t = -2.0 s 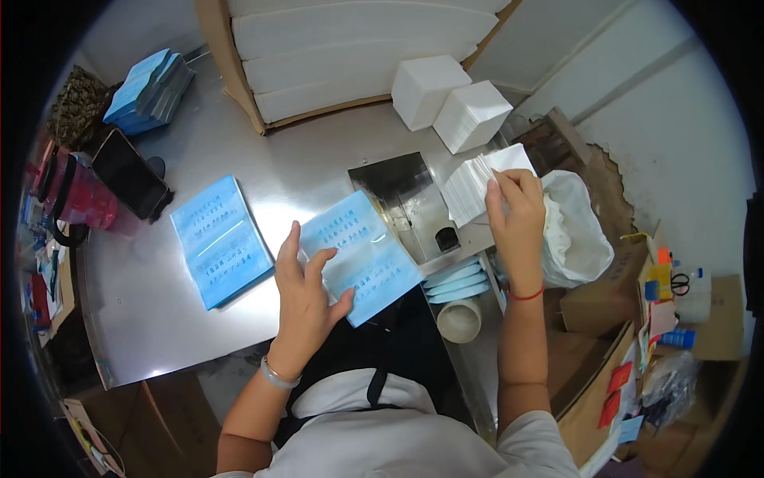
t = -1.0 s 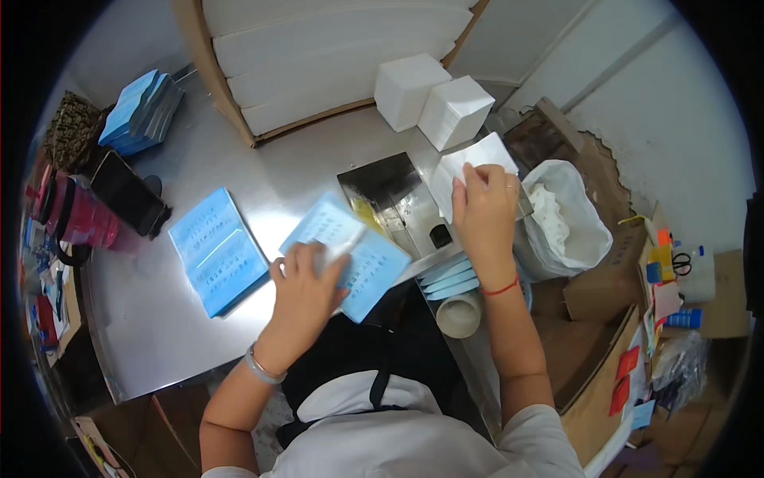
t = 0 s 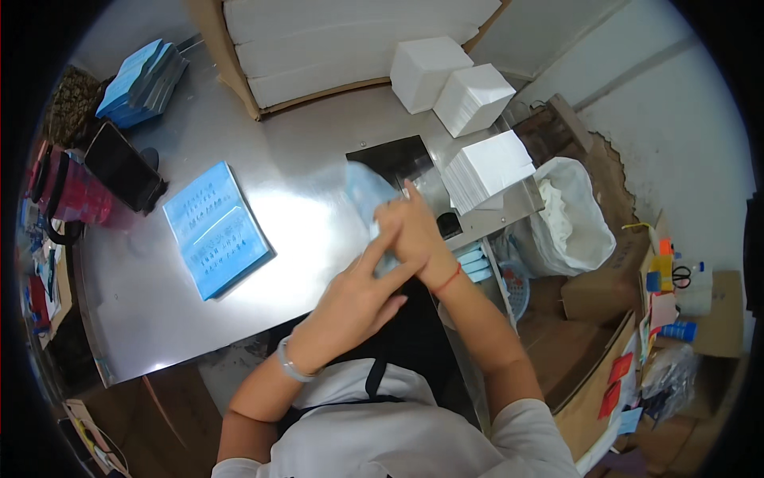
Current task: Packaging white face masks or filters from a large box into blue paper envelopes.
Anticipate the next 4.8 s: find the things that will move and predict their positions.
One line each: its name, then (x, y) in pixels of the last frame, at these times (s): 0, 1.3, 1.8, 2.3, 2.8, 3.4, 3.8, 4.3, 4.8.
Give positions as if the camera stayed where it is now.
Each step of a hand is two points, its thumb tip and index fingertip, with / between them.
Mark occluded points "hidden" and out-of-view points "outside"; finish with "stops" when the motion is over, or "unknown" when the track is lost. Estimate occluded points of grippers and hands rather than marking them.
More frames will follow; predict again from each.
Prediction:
blue printed wrapper: (217, 229) (336, 235) (339, 228) (352, 240) (370, 229) (428, 213) (428, 213) hidden hidden
blue printed wrapper: hidden (216, 229) (216, 229) (216, 229) (216, 229) (222, 223) (352, 243) (346, 243) (360, 232)
folded white tissues: (497, 160) (352, 256) (354, 223) hidden hidden hidden hidden hidden hidden
folded white tissues: hidden hidden hidden (495, 161) (364, 266) hidden hidden hidden hidden
folded white tissues: hidden hidden hidden hidden hidden (490, 166) (485, 166) (350, 240) hidden
left hand: (385, 292)/(411, 250) (336, 281)/(333, 254) (341, 277)/(321, 215) (362, 262)/(346, 224) (346, 273)/(353, 225) (255, 253)/(228, 212) (340, 265)/(331, 255) (347, 283)/(354, 268) (360, 275)/(341, 242)
right hand: (383, 223)/(379, 211) (367, 250)/(346, 229) (341, 261)/(329, 245) (472, 182)/(477, 163) (376, 270)/(360, 256) (462, 178)/(469, 166) (483, 190)/(482, 164) (386, 233)/(370, 226) (473, 191)/(475, 168)

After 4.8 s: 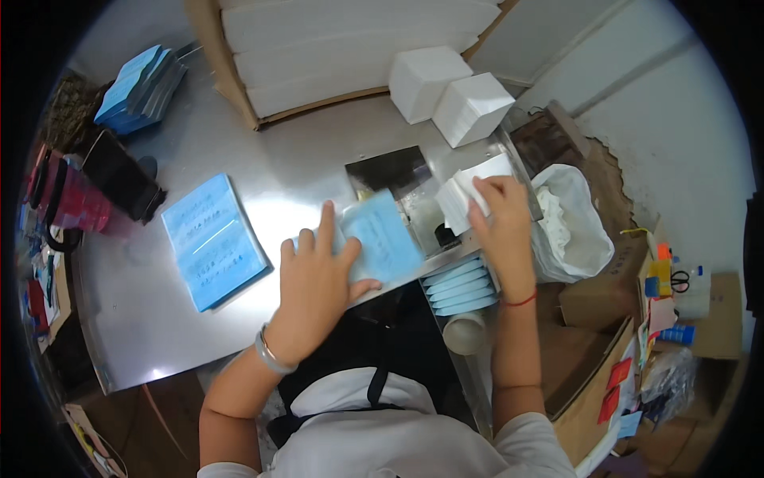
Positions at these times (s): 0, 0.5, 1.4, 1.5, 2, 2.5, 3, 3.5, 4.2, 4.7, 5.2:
blue printed wrapper: (364, 243) (366, 219) (438, 249) (438, 249) hidden hidden hidden hidden hidden hidden hidden
blue printed wrapper: (215, 241) (215, 241) (364, 257) (359, 259) (350, 254) (368, 261) (367, 263) (378, 205) (435, 227) hidden hidden
blue printed wrapper: hidden hidden (216, 239) (216, 239) (216, 239) (216, 239) (216, 239) (216, 239) (346, 248) (352, 243) (361, 253)
folded white tissues: hidden (486, 183) (474, 189) (455, 210) (350, 242) (381, 282) (372, 291) hidden hidden hidden hidden
folded white tissues: hidden hidden hidden hidden (489, 187) (490, 186) (441, 259) hidden hidden hidden hidden
folded white tissues: hidden hidden hidden hidden hidden hidden hidden (483, 199) (484, 187) (361, 240) hidden
left hand: (364, 284)/(345, 251) (398, 299)/(430, 265) (353, 285)/(347, 268) (350, 287)/(346, 268) (346, 299)/(356, 272) (364, 297)/(349, 267) (342, 291)/(353, 259) (325, 295)/(336, 256) (343, 284)/(324, 268) (349, 293)/(349, 275) (369, 277)/(355, 235)
right hand: (479, 201)/(480, 179) (369, 234)/(366, 231) (468, 221)/(468, 195) (448, 234)/(446, 209) (445, 215)/(448, 197) (491, 211)/(493, 181) (423, 287)/(420, 258) (393, 216)/(395, 221) (484, 211)/(484, 184) (370, 262)/(357, 245) (468, 215)/(471, 197)

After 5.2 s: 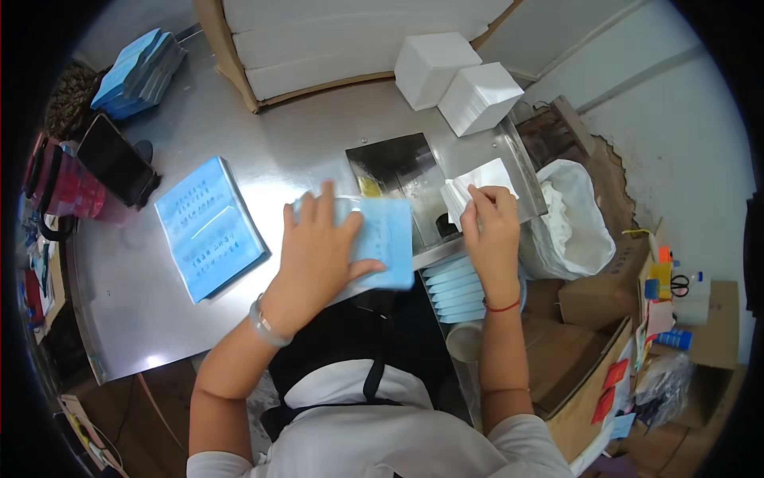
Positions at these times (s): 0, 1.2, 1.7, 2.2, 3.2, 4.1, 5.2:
blue printed wrapper: (356, 243) (393, 202) (393, 202) hidden hidden hidden hidden
blue printed wrapper: (210, 227) (209, 221) (368, 245) (361, 242) (387, 194) hidden hidden
blue printed wrapper: hidden hidden (212, 226) (212, 226) (212, 226) (362, 247) (366, 235)
folded white tissues: hidden (483, 184) (482, 183) (363, 226) hidden hidden hidden
folded white tissues: hidden hidden hidden hidden (484, 194) (409, 239) hidden
folded white tissues: hidden hidden hidden hidden hidden (478, 203) (367, 256)
left hand: (364, 268)/(349, 224) (258, 267)/(232, 218) (370, 277)/(358, 259) (345, 277)/(357, 256) (378, 308)/(399, 278) (351, 274)/(349, 243) (340, 264)/(354, 218)
right hand: (467, 206)/(470, 188) (450, 216)/(458, 199) (474, 208)/(475, 185) (411, 231)/(408, 211) (388, 208)/(392, 207) (420, 258)/(410, 230) (374, 264)/(361, 248)

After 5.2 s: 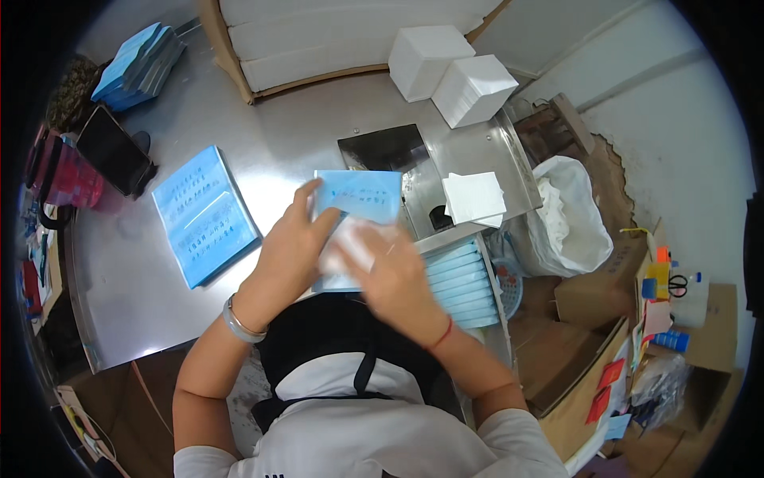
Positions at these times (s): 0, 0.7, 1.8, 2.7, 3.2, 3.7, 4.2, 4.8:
blue printed wrapper: (356, 225) (417, 193) hidden hidden hidden hidden hidden hidden
blue printed wrapper: (205, 215) (202, 209) (335, 223) (364, 240) (381, 188) (423, 191) hidden hidden
blue printed wrapper: hidden hidden (203, 215) (203, 215) (203, 215) (201, 211) (196, 209) (338, 229)
tall stack of white tissues: (474, 90) (474, 90) (456, 100) (473, 133) (473, 133) (473, 133) (464, 143) (471, 174)
thin bunch of white tissues: hidden hidden (475, 201) (475, 201) (475, 201) (541, 138) (485, 117) hidden
folded white tissues: (475, 196) (469, 188) (317, 194) (373, 269) hidden hidden hidden hidden
left hand: (329, 254)/(344, 208) (201, 229)/(187, 219) (347, 257)/(338, 218) (329, 266)/(337, 232) (314, 259)/(311, 211) (214, 279)/(209, 231) (198, 239)/(184, 232) (316, 267)/(318, 238)
right hand: (362, 254)/(350, 238) (449, 198)/(454, 183) (456, 82)/(460, 82) (423, 199)/(416, 173) (400, 196)/(406, 189) (517, 162)/(528, 143) (467, 141)/(469, 127) (347, 256)/(333, 242)

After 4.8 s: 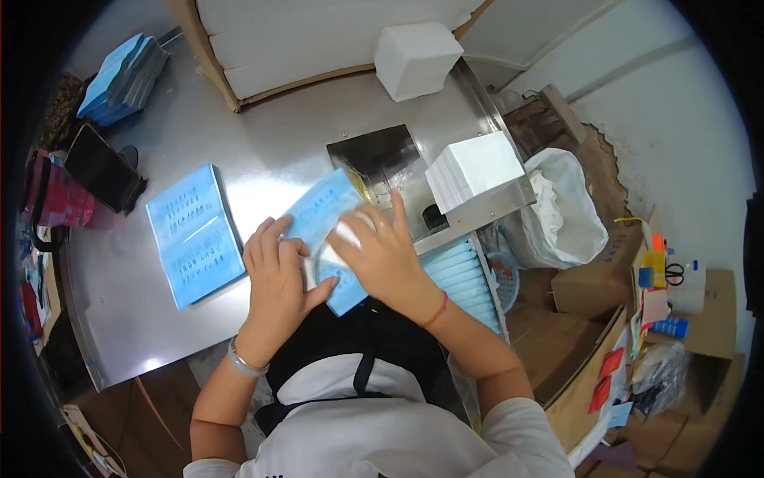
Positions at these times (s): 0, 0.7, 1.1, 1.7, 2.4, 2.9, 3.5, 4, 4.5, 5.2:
blue printed wrapper: (332, 237) (347, 228) (351, 202) (407, 193) hidden hidden hidden hidden hidden hidden
blue printed wrapper: (195, 235) (195, 235) (195, 235) (193, 231) (314, 232) (343, 239) (366, 191) (413, 196) hidden hidden
blue printed wrapper: hidden hidden hidden hidden (196, 235) (196, 235) (196, 235) (198, 227) (330, 239) (342, 233)
folded white tissues: hidden hidden hidden hidden hidden hidden hidden (475, 168) (333, 269) hidden
left hand: (312, 275)/(312, 245) (350, 275)/(328, 233) (367, 281)/(393, 242) (196, 252)/(182, 237) (324, 275)/(329, 255) (353, 261)/(328, 224) (348, 293)/(354, 265) (207, 249)/(190, 244) (319, 277)/(315, 241) (349, 261)/(335, 227)
right hand: (342, 262)/(327, 249) (474, 181)/(476, 157) (356, 221)/(359, 217) (455, 181)/(459, 164) (357, 239)/(342, 221) (471, 192)/(471, 166) (384, 197)/(384, 189) (459, 190)/(461, 176) (347, 279)/(330, 260) (466, 198)/(463, 174)

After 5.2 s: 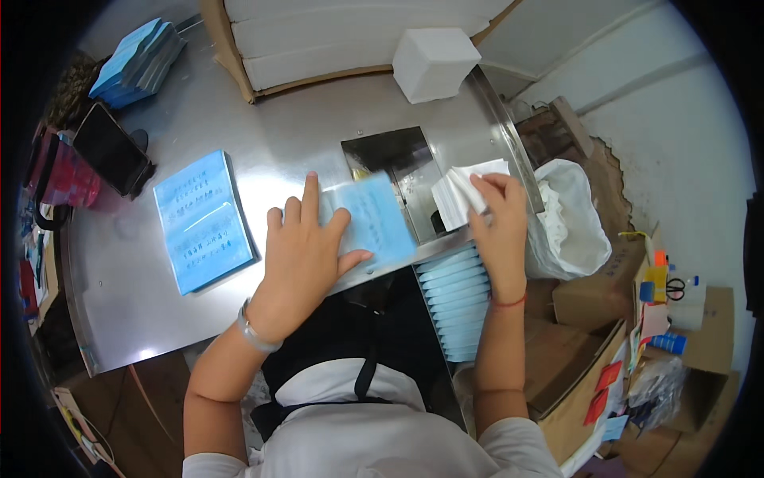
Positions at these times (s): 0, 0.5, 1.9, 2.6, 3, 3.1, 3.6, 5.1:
blue printed wrapper: (352, 229) (375, 193) hidden hidden hidden hidden hidden hidden
blue printed wrapper: (203, 221) (203, 221) (348, 231) (368, 200) (419, 198) (419, 198) hidden hidden
blue printed wrapper: hidden hidden (202, 219) (202, 219) (202, 219) (209, 212) (350, 235) (354, 231)
folded white tissues: (477, 184) (379, 189) hidden hidden hidden hidden hidden hidden
folded white tissues: hidden (484, 185) (346, 215) hidden hidden hidden hidden hidden
left hand: (356, 259)/(344, 223) (384, 299)/(403, 272) (335, 267)/(342, 233) (370, 276)/(399, 235) (261, 254)/(251, 213) (219, 237)/(204, 206) (361, 265)/(338, 244) (362, 262)/(339, 221)
right hand: (477, 201)/(476, 178) (385, 200)/(386, 194) (457, 202)/(461, 186) (374, 220)/(362, 206) (453, 199)/(458, 188) (456, 202)/(463, 188) (453, 200)/(459, 183) (462, 205)/(464, 187)

